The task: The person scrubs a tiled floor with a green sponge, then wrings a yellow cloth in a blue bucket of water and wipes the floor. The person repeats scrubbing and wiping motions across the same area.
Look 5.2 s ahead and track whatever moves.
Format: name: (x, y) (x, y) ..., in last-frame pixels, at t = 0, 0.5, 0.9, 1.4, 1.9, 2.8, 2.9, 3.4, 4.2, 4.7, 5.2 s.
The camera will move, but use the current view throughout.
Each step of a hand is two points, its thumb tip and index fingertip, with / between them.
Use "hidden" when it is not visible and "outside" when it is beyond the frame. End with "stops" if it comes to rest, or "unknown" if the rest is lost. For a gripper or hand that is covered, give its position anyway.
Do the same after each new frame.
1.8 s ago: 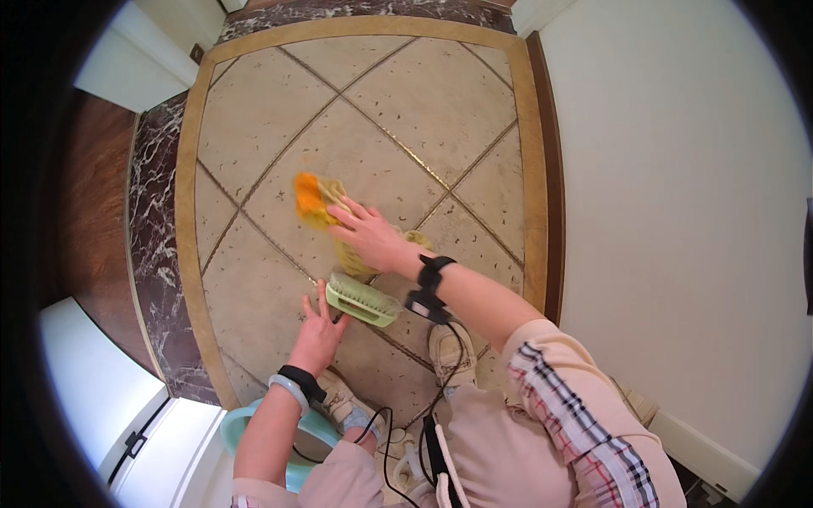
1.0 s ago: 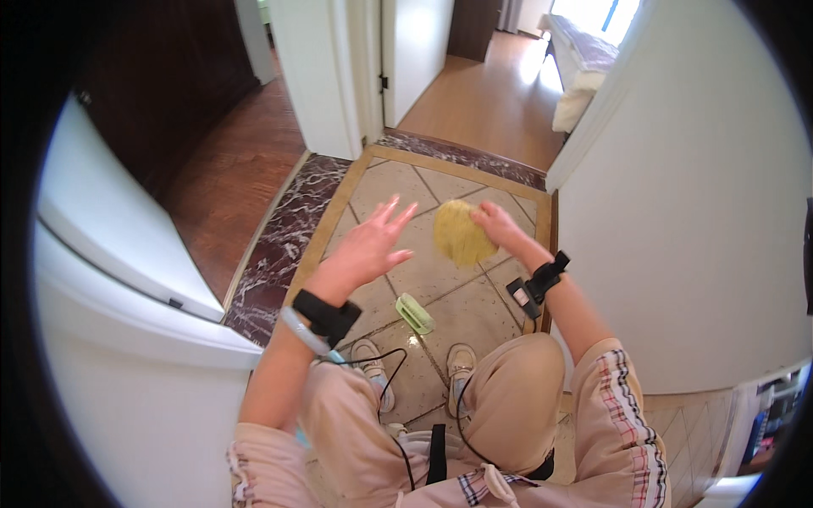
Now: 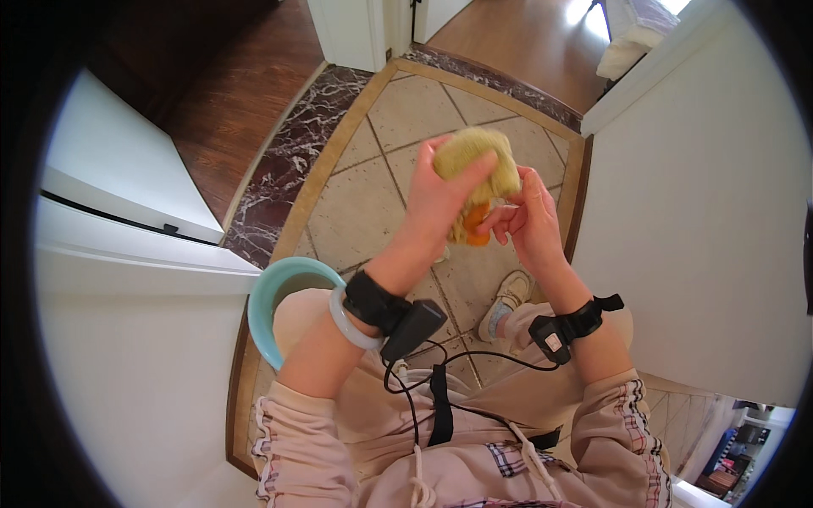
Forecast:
yellow and orange cloth: (480, 178) (437, 167) (423, 140) (412, 149) (405, 138) (396, 155) (392, 150) (385, 154) (394, 147) (373, 155) (371, 154)
light green scrub brush: (442, 255) (445, 263) (447, 269) (449, 275) (448, 278) (448, 284) (456, 319) (453, 329) (452, 272) hidden hidden
left hand: (491, 158)/(459, 142) (434, 132)/(410, 145) (407, 110)/(409, 112) (394, 113)/(397, 113) (388, 108)/(387, 114) (369, 134)/(377, 135) (363, 133)/(372, 134) (349, 141)/(360, 140) (357, 129)/(374, 126) (341, 132)/(359, 127) (335, 121)/(358, 116)
right hand: (532, 172)/(501, 171) (430, 262)/(429, 247) (455, 253)/(461, 238) (456, 296)/(460, 269) (455, 315)/(452, 281) (450, 307)/(448, 274) (459, 344)/(458, 308) (456, 346)/(452, 314) (445, 300)/(445, 265) (440, 301)/(438, 271) (440, 306)/(440, 276)

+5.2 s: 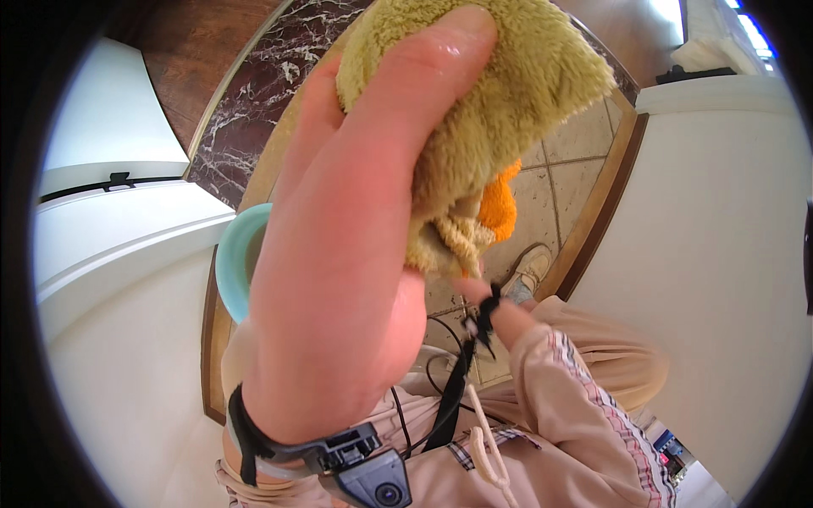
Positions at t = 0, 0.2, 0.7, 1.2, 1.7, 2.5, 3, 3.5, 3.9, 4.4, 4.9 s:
yellow and orange cloth: (483, 124) (515, 123) (445, 139) (495, 155) hidden hidden hidden hidden hidden (473, 142) (453, 246)
light green scrub brush: hidden hidden hidden hidden (447, 265) (459, 292) (456, 286) (458, 290) (461, 293) (463, 297) (475, 288)
left hand: (409, 11)/(456, 16) (452, 11)/(482, 14) outside/(422, 6) (410, 33)/(453, 32) unknown
right hand: (448, 262)/(454, 228) (449, 240)/(454, 209) (441, 245)/(441, 214) (448, 275)/(449, 247) (449, 274)/(451, 245) (458, 304)/(459, 275) (455, 301)/(457, 271) (457, 300)/(457, 272) (449, 258)/(453, 230) (449, 303)/(470, 275) (471, 288)/(485, 272)

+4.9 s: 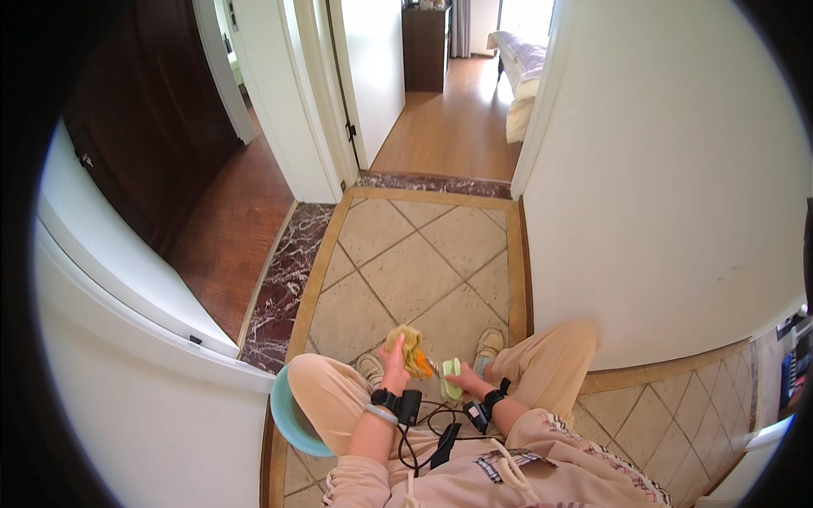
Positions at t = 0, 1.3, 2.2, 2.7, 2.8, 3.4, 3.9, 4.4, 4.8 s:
yellow and orange cloth: (409, 349) (407, 377) (402, 379) (426, 399) (427, 405) (428, 359) (384, 331) (360, 321) (364, 314)
light green scrub brush: (451, 378) (432, 370) (420, 373) (445, 404) (446, 408) (448, 410) (447, 384) (436, 379) hidden
left hand: (404, 333)/(394, 334) (408, 365)/(411, 361) (403, 369)/(407, 366) (423, 387)/(417, 386) (423, 392)/(406, 392) (425, 345)/(403, 342) (370, 315)/(356, 317) (347, 305)/(340, 306) (351, 298)/(350, 297)
right hand: (444, 377)/(455, 367) (426, 371)/(436, 363) (411, 383)/(415, 381) (447, 407)/(451, 402) (446, 417)/(455, 405) (445, 419)/(455, 404) (451, 395)/(459, 382) (441, 387)/(438, 358) (449, 378)/(438, 353)

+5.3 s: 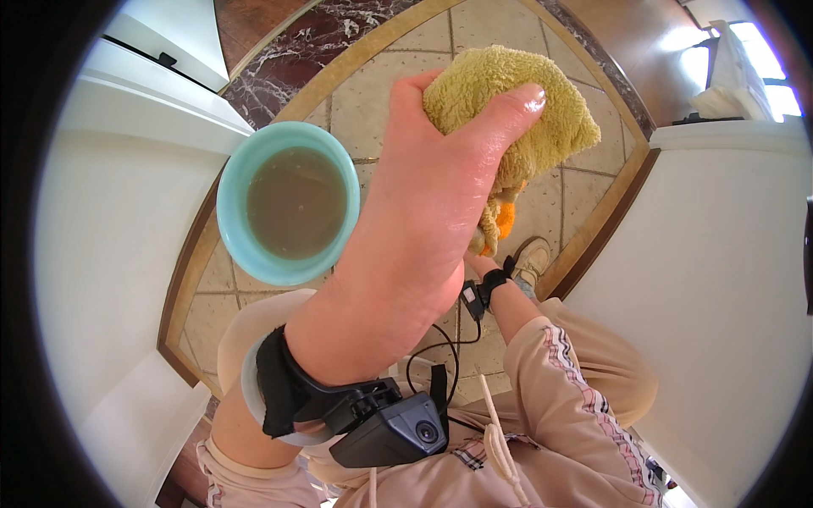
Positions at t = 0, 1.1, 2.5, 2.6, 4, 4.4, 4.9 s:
yellow and orange cloth: (518, 133) (432, 66) (479, 54) (483, 55) (502, 28) (486, 25) (447, 65)
left hand: (538, 79)/(486, 74) (422, 45)/(374, 37) (471, 92)/(423, 27) (477, 95)/(431, 30) (490, 78)/(454, 13) (495, 75)/(459, 11) (474, 76)/(438, 16)
right hand: (456, 249)/(462, 214) (445, 262)/(451, 221) (446, 254)/(455, 217) (447, 243)/(456, 206) (445, 277)/(450, 235) (450, 287)/(457, 244) (442, 266)/(450, 228)

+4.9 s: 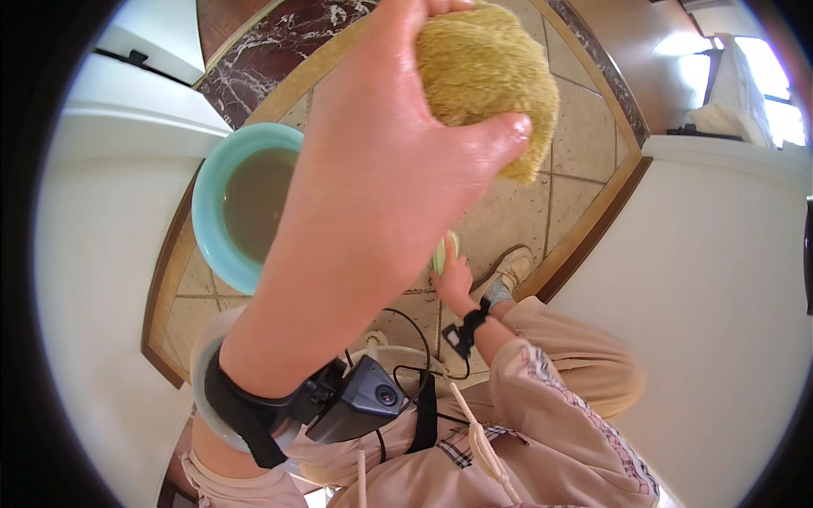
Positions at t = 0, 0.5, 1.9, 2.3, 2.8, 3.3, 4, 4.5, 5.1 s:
yellow and orange cloth: (488, 83) (452, 96) (437, 256) (444, 285) (423, 293) (425, 212) (274, 213) stops
light green scrub brush: (445, 251) (440, 234) (508, 220) (508, 220) (508, 220) (508, 220) (508, 220) hidden hidden
left hand: (547, 145)/(508, 38) (513, 128)/(467, 37) (505, 140)/(521, 76) (539, 148)/(547, 108) (491, 164)/(524, 111) (573, 207)/(593, 181) (594, 221)/(595, 189) (458, 197)/(488, 171) (474, 200)/(509, 186)
right hand: (436, 267)/(449, 230) (438, 251)/(449, 211) (426, 280)/(435, 260) (429, 260)/(435, 247) (420, 316)/(431, 300) (440, 222)/(432, 212) (417, 202)/(421, 184) (483, 222)/(515, 196) (437, 267)/(455, 235)

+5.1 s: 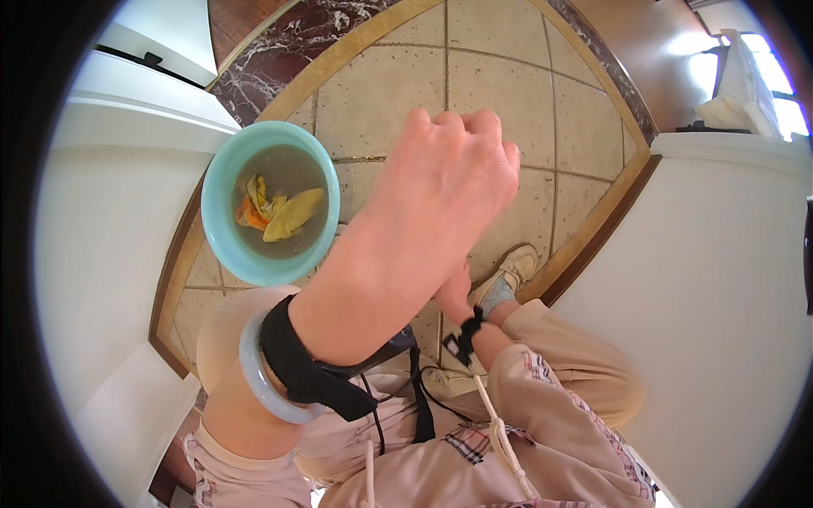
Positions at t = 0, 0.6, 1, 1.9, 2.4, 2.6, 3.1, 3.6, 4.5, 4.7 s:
light green scrub brush: hidden hidden hidden hidden hidden hidden hidden (457, 224) (473, 305) (473, 305)
left hand: (442, 178)/(475, 161) (440, 178)/(452, 170) (427, 180)/(438, 177) (428, 188)/(437, 183) (437, 184)/(440, 179) (409, 180)/(417, 164) (384, 176)/(393, 159) (444, 161)/(475, 136) (280, 382)/(280, 371) (291, 386)/(291, 370)
right hand: (438, 266)/(453, 233) (444, 250)/(456, 215) (441, 256)/(452, 218) (444, 237)/(457, 202) (442, 219)/(456, 193) (439, 268)/(452, 232) (436, 241)/(448, 203) (451, 208)/(477, 159) (354, 372)/(349, 349) (325, 407)/(317, 400)

